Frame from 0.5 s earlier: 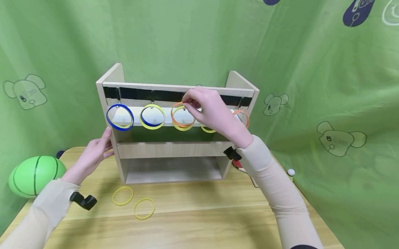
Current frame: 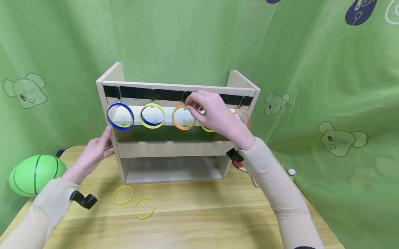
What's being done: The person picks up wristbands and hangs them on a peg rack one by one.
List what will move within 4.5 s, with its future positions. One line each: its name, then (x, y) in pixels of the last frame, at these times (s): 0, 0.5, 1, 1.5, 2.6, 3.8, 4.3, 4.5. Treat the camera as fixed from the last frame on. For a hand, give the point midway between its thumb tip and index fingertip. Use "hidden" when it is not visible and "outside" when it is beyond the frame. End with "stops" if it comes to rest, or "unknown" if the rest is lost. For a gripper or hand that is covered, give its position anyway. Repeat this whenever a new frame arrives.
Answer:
yellow wristband: (145, 208) (145, 208) (145, 208) (145, 208) (194, 154) (212, 120) stops
right hand: (197, 107) (185, 150) (164, 195) (162, 199) (206, 144) (228, 112) (180, 170) (162, 188)

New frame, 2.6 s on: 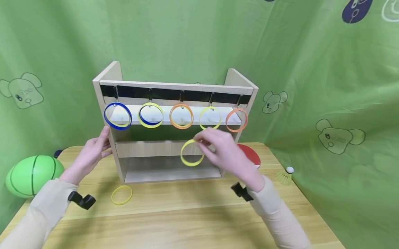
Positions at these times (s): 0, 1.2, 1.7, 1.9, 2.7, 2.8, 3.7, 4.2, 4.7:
yellow wristband: (193, 153) (211, 119) stops
yellow wristband: (122, 195) (122, 195) (122, 195) (122, 195) (122, 195) (122, 194) (171, 178) (227, 135) hidden
right hand: (204, 143) (226, 111) (179, 170) (161, 188) (142, 189) (143, 189) (184, 166) (240, 122) unknown

